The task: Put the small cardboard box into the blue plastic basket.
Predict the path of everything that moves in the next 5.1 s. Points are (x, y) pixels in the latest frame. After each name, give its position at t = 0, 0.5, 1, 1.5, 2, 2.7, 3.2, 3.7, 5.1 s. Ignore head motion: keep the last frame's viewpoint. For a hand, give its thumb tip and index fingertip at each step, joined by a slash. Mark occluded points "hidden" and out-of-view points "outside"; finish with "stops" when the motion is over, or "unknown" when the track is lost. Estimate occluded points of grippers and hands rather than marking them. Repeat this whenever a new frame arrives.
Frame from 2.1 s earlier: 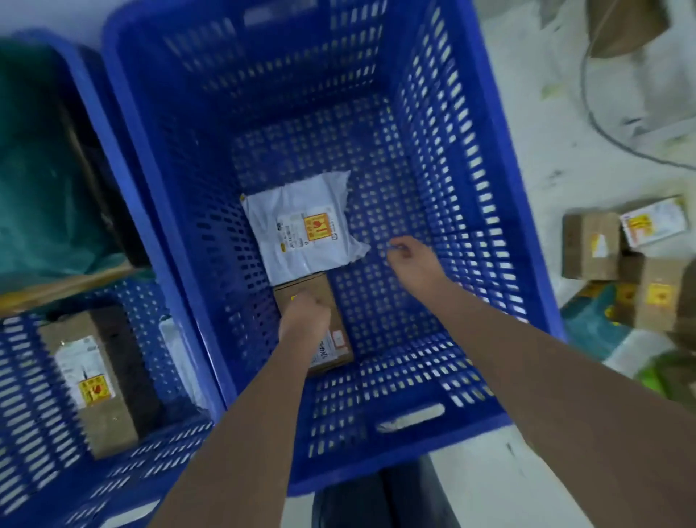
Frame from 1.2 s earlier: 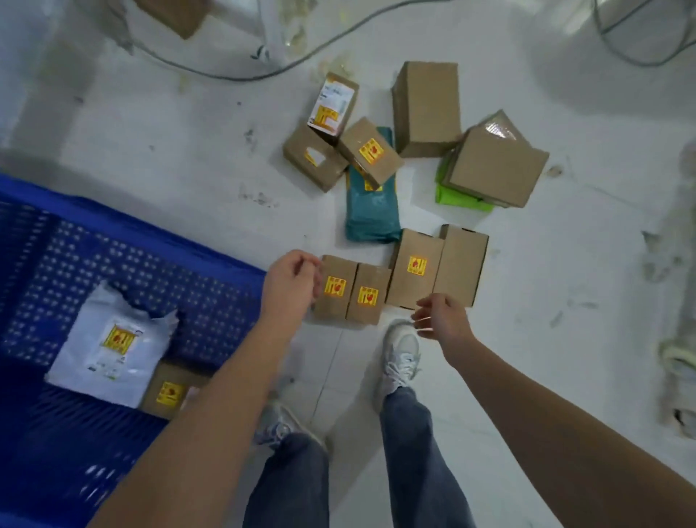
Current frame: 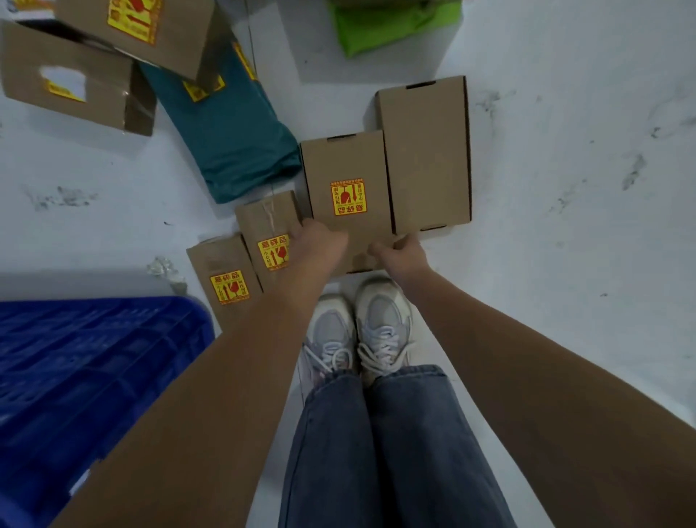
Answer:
flat cardboard box with yellow stickers and white label: (348, 201) (343, 229) (322, 196) (342, 238) (356, 217) outside outside (108, 506) (85, 508)
left hand: (338, 236)/(317, 230) (334, 236)/(308, 245) (380, 212)/(326, 218) (315, 235)/(326, 242) (261, 238)/(261, 230) outside outside outside/(115, 524) outside
right hand: (369, 246)/(390, 242) (346, 263)/(358, 257) (336, 265)/(368, 224) (392, 219)/(391, 227) (385, 223)/(386, 215) outside outside (94, 507)/(107, 481) outside

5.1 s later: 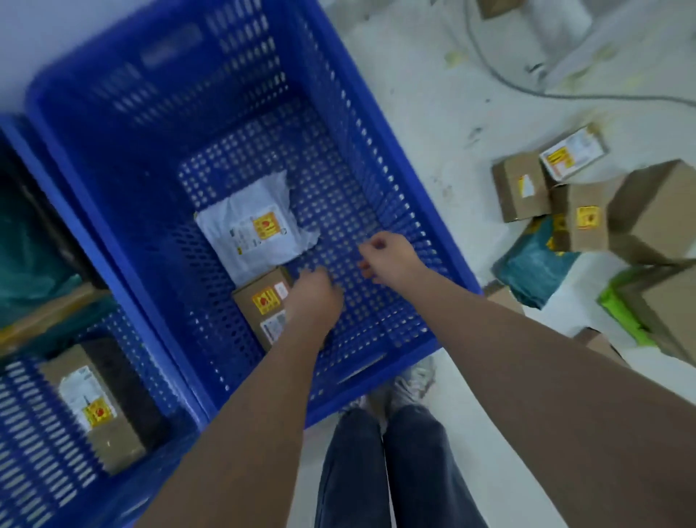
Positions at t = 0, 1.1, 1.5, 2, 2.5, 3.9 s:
flat cardboard box with white label: (600, 346) (600, 346) (578, 368) (596, 365) (591, 381) (604, 388)
left hand: (330, 280)/(324, 285) (596, 387)/(599, 395) (556, 383)/(541, 369) (606, 383)/(580, 359) (598, 375)/(587, 366) (635, 364)/(591, 331)
right hand: (363, 247)/(365, 258) (634, 408)/(626, 410) (574, 400)/(570, 406) (586, 397)/(603, 403) (628, 413)/(625, 424) (678, 405)/(654, 385)

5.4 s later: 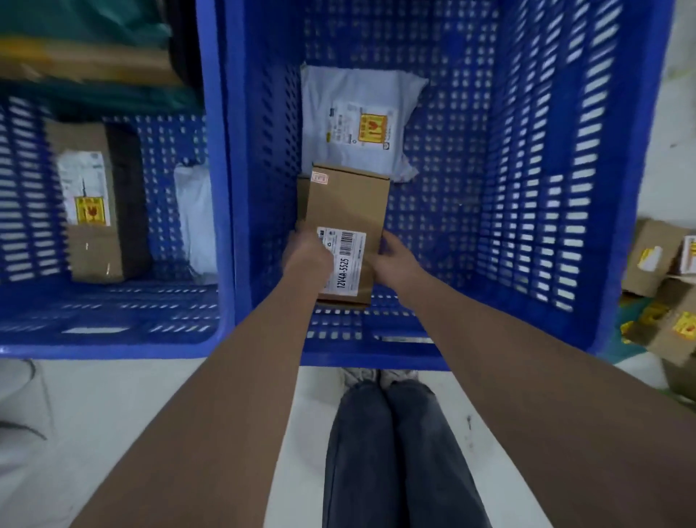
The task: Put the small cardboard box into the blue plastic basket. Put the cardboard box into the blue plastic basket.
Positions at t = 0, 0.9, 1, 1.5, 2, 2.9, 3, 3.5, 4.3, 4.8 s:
flat cardboard box with white label: (344, 234) (324, 228) stops
larger cardboard box with green-and-white tape: (695, 458) (695, 458) (695, 458) (695, 458) (695, 458) (684, 454) (673, 449) outside outside outside
left hand: (314, 251)/(302, 230) (322, 257)/(306, 234) (337, 255)/(326, 241) (628, 330)/(667, 355) (615, 455)/(588, 445) outside outside outside outside outside
right hand: (352, 247)/(361, 234) (407, 232)/(403, 224) (457, 229)/(445, 226) (658, 446)/(654, 436) outside outside outside outside outside outside

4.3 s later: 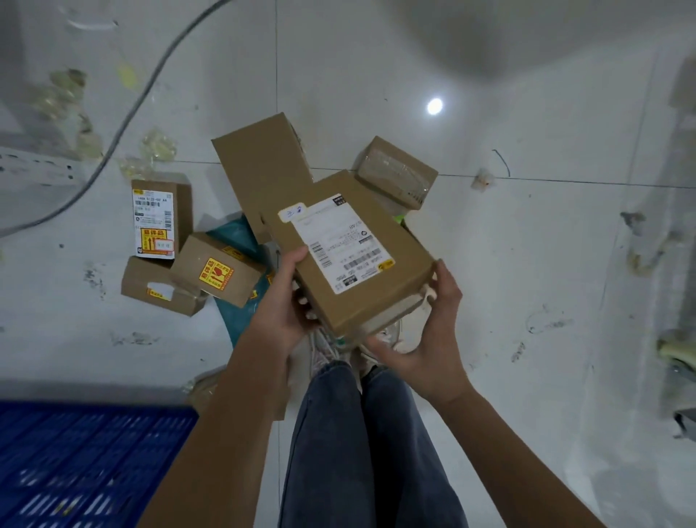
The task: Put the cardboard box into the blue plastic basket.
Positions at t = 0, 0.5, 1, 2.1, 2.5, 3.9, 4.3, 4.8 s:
larger cardboard box with green-and-white tape: (348, 256) (367, 261) hidden hidden hidden outside outside (4, 513)
left hand: (313, 250)/(327, 263) (247, 312)/(266, 272) unknown
right hand: (365, 329)/(427, 257) (544, 363)/(474, 274) unknown

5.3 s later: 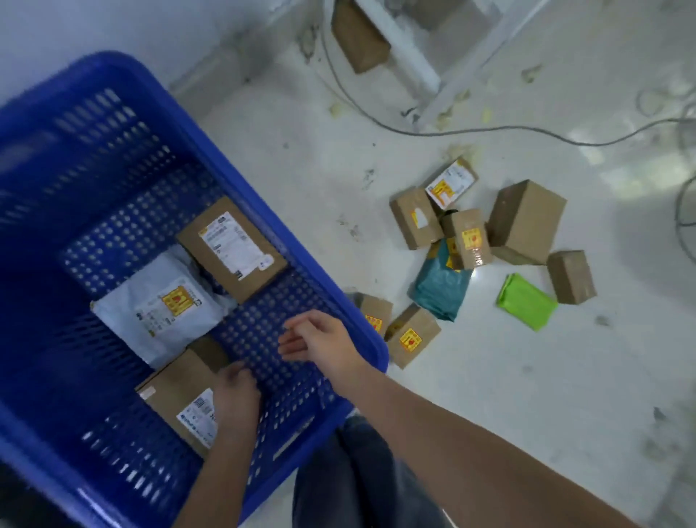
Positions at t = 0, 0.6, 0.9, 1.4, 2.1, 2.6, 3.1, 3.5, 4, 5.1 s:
larger cardboard box with clear tape: (526, 222) (526, 222) (526, 222) (526, 222) (526, 222) (529, 222) (600, 236) (657, 220) (680, 228) (616, 321)
left hand: (245, 369)/(248, 361) (462, 345)/(460, 343) (507, 348)/(480, 347) (584, 295)/(553, 285) (544, 238)/(521, 228) (537, 228)/(502, 222) (608, 232)/(572, 209) (675, 271)/(643, 213) (662, 264)/(691, 181) (644, 374)/(561, 327)
right hand: (297, 324)/(284, 332) (582, 426)/(566, 426) (633, 410)/(617, 410) (656, 349)/(651, 348) (583, 262)/(568, 262) (555, 233)/(555, 238) (622, 236)/(606, 256) (687, 198)/(640, 248) outside/(666, 259) (677, 371)/(626, 337)

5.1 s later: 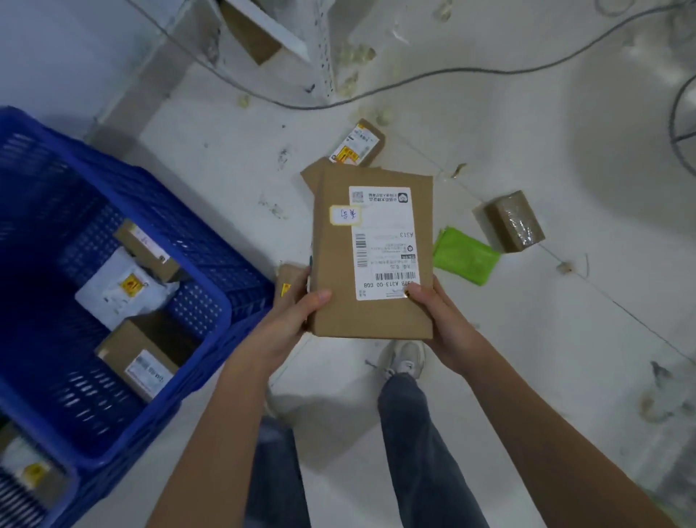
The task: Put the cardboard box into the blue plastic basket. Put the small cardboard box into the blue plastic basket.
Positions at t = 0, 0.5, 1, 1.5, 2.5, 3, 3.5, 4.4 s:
larger cardboard box with clear tape: (372, 251) (110, 291) (84, 275) (106, 243) (125, 243) (125, 243) (125, 243) hidden
left hand: (333, 292)/(329, 263) (51, 361)/(99, 317) (64, 309)/(85, 304) (101, 276)/(114, 276) (108, 307)/(120, 308) (201, 250)/(206, 248) (317, 325)/(317, 329) (360, 291)/(341, 292)
right hand: (397, 289)/(396, 266) (125, 313)/(158, 287) (105, 289)/(127, 287) (122, 252)/(147, 245) (121, 271)/(130, 275) (287, 274)/(278, 277) (379, 319)/(378, 320) (345, 306)/(365, 294)

